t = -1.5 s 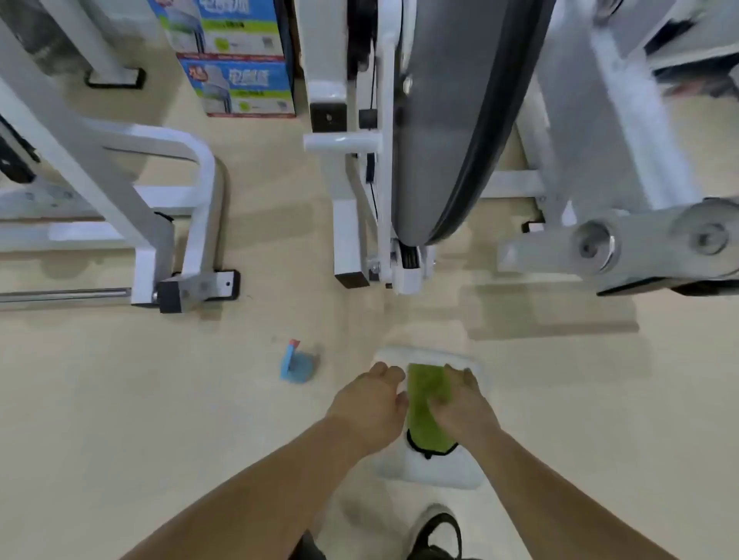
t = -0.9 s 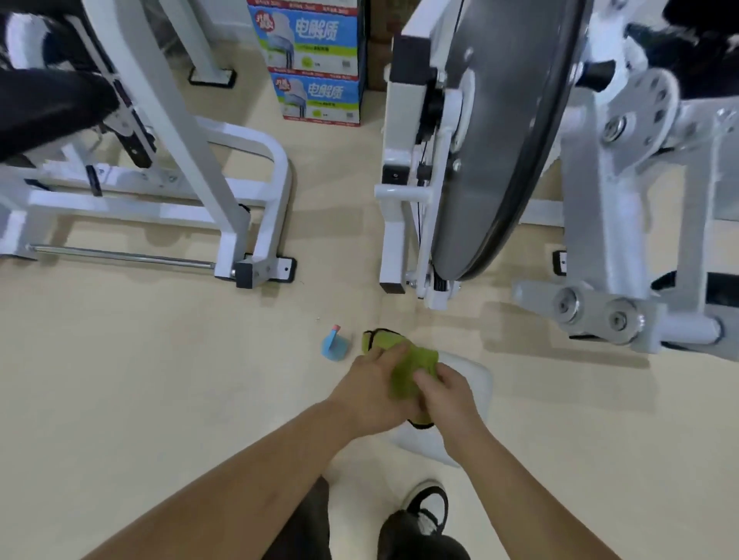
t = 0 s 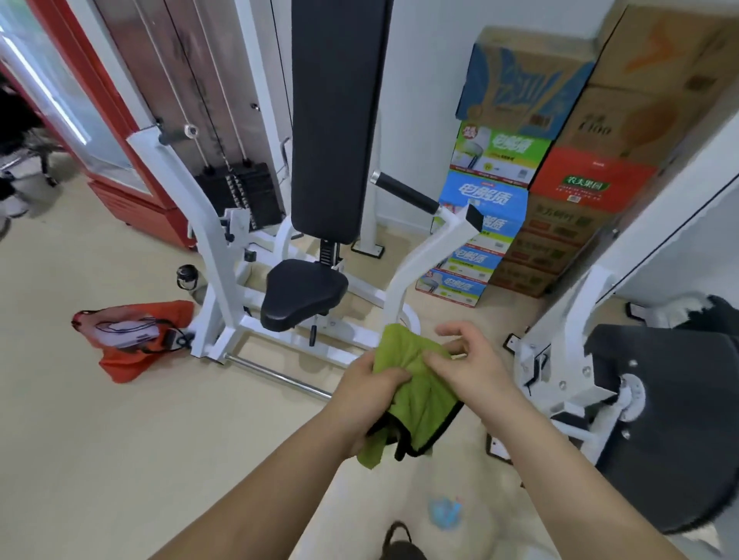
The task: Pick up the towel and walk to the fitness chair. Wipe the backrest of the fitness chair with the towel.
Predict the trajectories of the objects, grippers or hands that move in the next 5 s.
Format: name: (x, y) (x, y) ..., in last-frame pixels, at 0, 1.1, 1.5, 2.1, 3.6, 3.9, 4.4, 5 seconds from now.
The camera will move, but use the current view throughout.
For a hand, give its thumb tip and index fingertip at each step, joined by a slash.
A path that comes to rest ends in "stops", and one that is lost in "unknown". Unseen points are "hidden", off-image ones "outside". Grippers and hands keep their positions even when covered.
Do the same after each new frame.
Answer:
green towel with black trim: (413, 393) (304, 86) outside (360, 68) outside outside outside outside
left hand: (410, 373)/(410, 358) (304, 72)/(305, 78) outside (355, 88)/(376, 69) outside outside outside (308, 1)/outside
right hand: (425, 353)/(434, 335) (327, 45)/(329, 49) outside outside outside outside outside (370, 25)/(394, 33)

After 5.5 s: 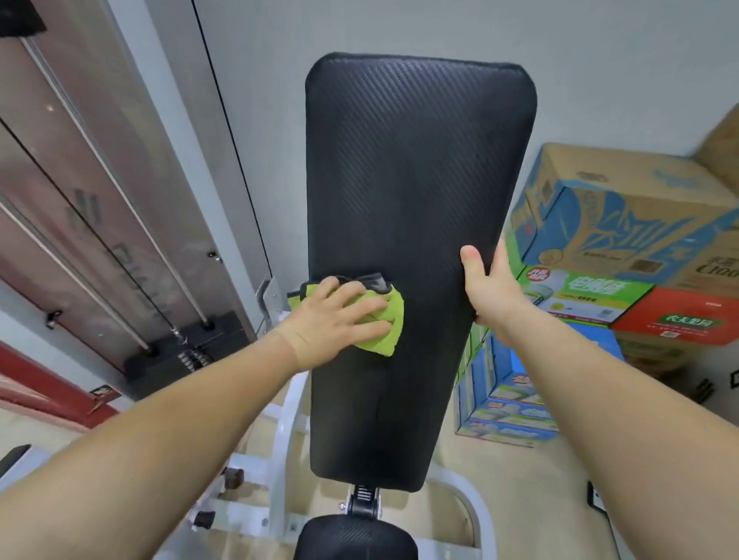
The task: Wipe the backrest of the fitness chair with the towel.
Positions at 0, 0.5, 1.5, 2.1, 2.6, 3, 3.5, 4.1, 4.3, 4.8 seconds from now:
green towel with black trim: (364, 314) (388, 269) (307, 268) (309, 296) (303, 250) (291, 272) (561, 195) (512, 219) (479, 328) (488, 291)
left hand: (342, 320)/(383, 318) (368, 290)/(401, 261) (301, 255)/(306, 256) (304, 290)/(306, 288) (297, 243)/(305, 245) (274, 235)/(284, 249) (547, 134)/(543, 135) (458, 207)/(466, 92) (458, 209)/(466, 94) (378, 326)/(401, 274)
right hand: (468, 236)/(493, 227) (470, 242)/(494, 228) (362, 150)/(410, 40) (366, 151)/(411, 40) (368, 151)/(414, 44) (345, 150)/(394, 66) (601, 147)/(580, 148) (524, 194)/(531, 196) (494, 298)/(497, 298) (499, 276)/(513, 277)

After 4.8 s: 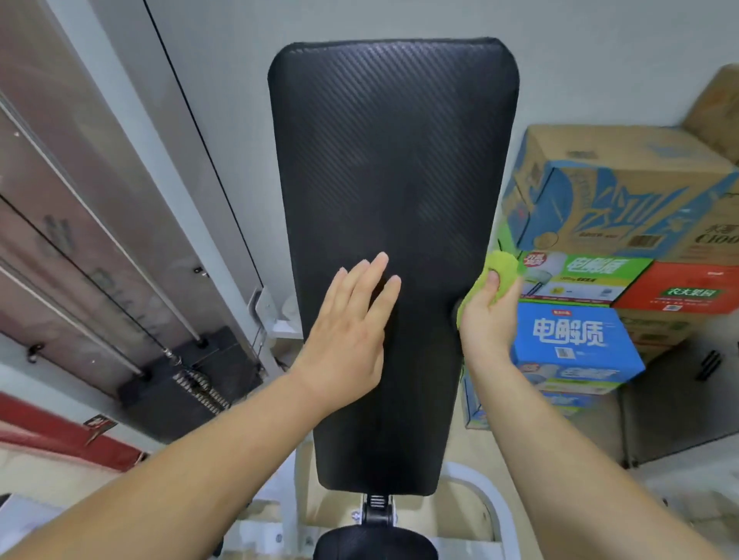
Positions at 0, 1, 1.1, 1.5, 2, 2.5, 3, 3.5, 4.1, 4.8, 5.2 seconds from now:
green towel with black trim: (485, 286) (399, 431) (364, 429) (323, 260) (358, 367) (397, 374) (425, 383) (357, 365) (334, 420) (356, 447) (367, 494)
left hand: (372, 335)/(391, 277) (419, 447)/(396, 364) (367, 412)/(365, 364) (347, 290)/(343, 241) (340, 379)/(376, 361) (391, 401)/(418, 370) (429, 409)/(442, 372) (368, 385)/(377, 352) (334, 439)/(350, 418) (362, 473)/(369, 448) (362, 506)/(384, 506)
right hand: (495, 270)/(509, 269) (411, 383)/(382, 393) (398, 373)/(370, 388) (446, 304)/(474, 295) (450, 310)/(470, 296) (456, 320)/(465, 310) (450, 377)/(450, 353) (446, 417)/(453, 391) (433, 446)/(435, 425) (433, 449)/(435, 428) (434, 452)/(431, 434)

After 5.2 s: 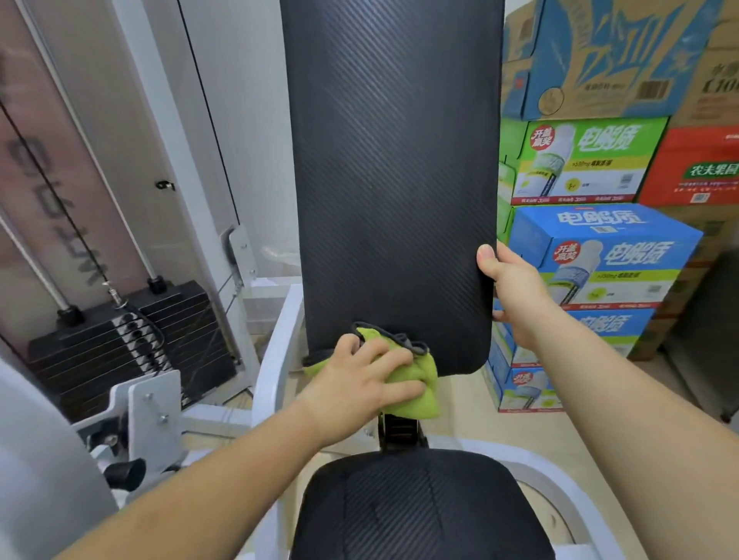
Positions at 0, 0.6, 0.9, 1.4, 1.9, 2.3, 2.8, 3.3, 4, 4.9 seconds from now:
green towel with black trim: (387, 369) (348, 311) (293, 52) (307, 297) (453, 241) (566, 52) (498, 200) (502, 211) (356, 346) (373, 552)
left hand: (380, 394)/(415, 380) (341, 339)/(350, 290) (290, 53)/outside (315, 307)/(297, 280) (450, 201)/(470, 206) (443, 234)/(430, 149) (439, 229)/(426, 143) (380, 330)/(391, 271) (362, 392)/(366, 299) outside
right hand: (480, 248)/(470, 239) (454, 235)/(493, 183) (344, 192)/(356, 74) (352, 195)/(358, 92) (431, 200)/(422, 215) outside/(562, 9) (476, 200)/(501, 175) (482, 197)/(492, 197) (341, 311)/(320, 341) (482, 465)/(482, 489)

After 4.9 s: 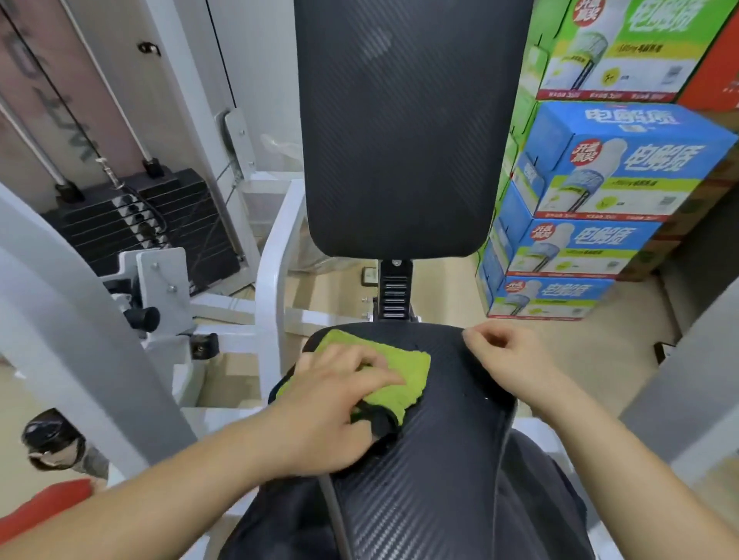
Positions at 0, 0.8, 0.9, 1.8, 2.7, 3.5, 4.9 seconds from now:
green towel with black trim: (364, 381) (443, 334) (474, 368) (378, 327) (387, 326) (335, 409) (465, 519)
left hand: (379, 418)/(410, 391) (473, 341)/(479, 336) (496, 395)/(513, 367) (380, 330)/(383, 318) (374, 340)/(385, 314) (340, 442)/(323, 422) (424, 551)/(451, 497)
right hand: (467, 333)/(464, 352) (535, 331)/(485, 343) (543, 332)/(498, 348) (490, 326)/(494, 361) (473, 341)/(483, 337) (496, 353)/(488, 354) (489, 362)/(480, 373)

